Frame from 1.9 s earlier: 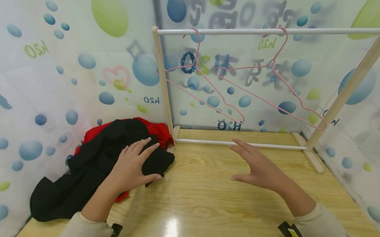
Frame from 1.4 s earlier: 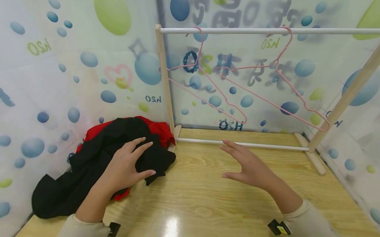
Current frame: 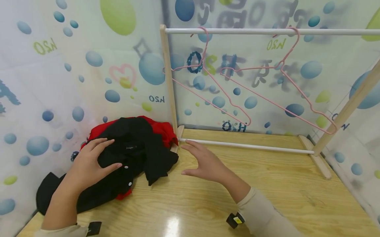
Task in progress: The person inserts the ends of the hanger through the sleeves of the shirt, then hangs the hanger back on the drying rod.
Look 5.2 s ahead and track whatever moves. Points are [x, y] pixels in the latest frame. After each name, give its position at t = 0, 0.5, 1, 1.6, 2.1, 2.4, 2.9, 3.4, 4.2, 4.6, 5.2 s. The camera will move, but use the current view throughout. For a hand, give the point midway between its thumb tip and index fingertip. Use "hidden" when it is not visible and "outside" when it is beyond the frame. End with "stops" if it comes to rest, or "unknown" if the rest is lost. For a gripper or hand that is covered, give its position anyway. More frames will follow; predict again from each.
black shirt: [116, 160] [116, 160] [116, 160] [116, 160] [118, 164] [119, 165] [120, 163] [123, 163] [139, 161] [149, 160] [163, 164]
left hand: [113, 154] [103, 154] [99, 152] [100, 151] [106, 157] [104, 159] [102, 153] [101, 150] [113, 147] [122, 147] [144, 150]
right hand: [178, 159] [165, 158] [154, 153] [149, 149] [143, 154] [143, 152] [145, 148] [149, 147] [161, 146] [169, 145] [190, 148]

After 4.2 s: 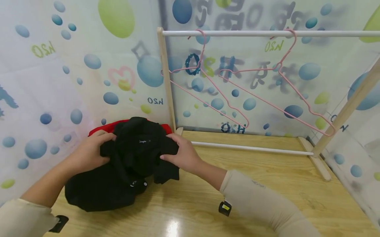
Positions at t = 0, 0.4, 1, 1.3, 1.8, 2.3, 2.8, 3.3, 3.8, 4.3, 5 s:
black shirt: [125, 166] [133, 166] [154, 167] [167, 168] [186, 166] [206, 163] [213, 160] [208, 159] stops
left hand: [110, 149] [119, 150] [142, 153] [154, 154] [173, 154] [190, 152] [194, 144] [186, 145] [183, 147] [182, 145] [184, 155]
right hand: [159, 148] [167, 148] [188, 151] [200, 153] [218, 154] [239, 153] [243, 155] [234, 155] [233, 157] [237, 155] [241, 165]

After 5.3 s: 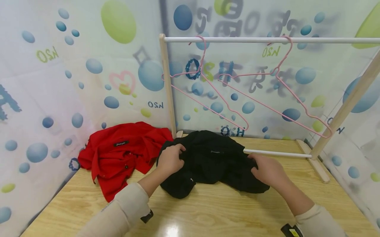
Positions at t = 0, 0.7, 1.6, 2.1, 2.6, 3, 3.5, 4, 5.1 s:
left hand: [179, 155] [166, 142] [165, 141] [165, 140] [165, 137] stops
right hand: [247, 164] [256, 145] [236, 142] [239, 142] [254, 135] [279, 112] [296, 92] [289, 92] [295, 93]

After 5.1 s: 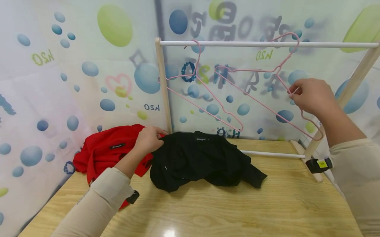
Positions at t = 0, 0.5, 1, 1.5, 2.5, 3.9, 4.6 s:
pink wire hanger: [274, 89] [275, 99] [274, 112] [272, 128] [258, 154] [214, 162] [208, 159]
left hand: [160, 138] [161, 138] [161, 138] [161, 139] [162, 139] [183, 144] [187, 151]
right hand: [287, 95] [289, 106] [288, 119] [284, 135] [278, 160] [224, 167] [220, 164]

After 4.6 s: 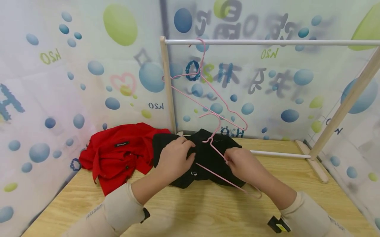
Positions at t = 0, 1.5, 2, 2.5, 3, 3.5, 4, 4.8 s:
black shirt: [201, 160] [207, 160] [207, 157] [207, 153] [211, 153] [212, 152] [209, 152] [208, 158]
pink wire hanger: [212, 158] [205, 154] [201, 149] [201, 141] stops
left hand: [191, 150] [183, 141] [179, 136] [177, 133] [178, 134] [180, 128] [179, 127] [181, 139]
right hand: [224, 163] [238, 157] [244, 159] [261, 148] [267, 148] [267, 152] [262, 151] [248, 150]

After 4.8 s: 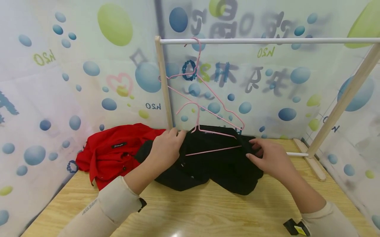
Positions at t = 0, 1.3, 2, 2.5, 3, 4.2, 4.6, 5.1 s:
black shirt: [205, 158] [213, 161] [215, 163] [216, 163] [213, 164] [217, 166] [223, 167] [233, 169]
pink wire hanger: [201, 140] [207, 146] [208, 148] [212, 145] [213, 147] [229, 149] [237, 151] [252, 153]
left hand: [178, 139] [188, 147] [189, 145] [185, 142] [179, 144] [192, 142] [196, 145] [186, 138]
right hand: [245, 150] [223, 154] [234, 147] [235, 146] [243, 152] [261, 158] [272, 161] [287, 167]

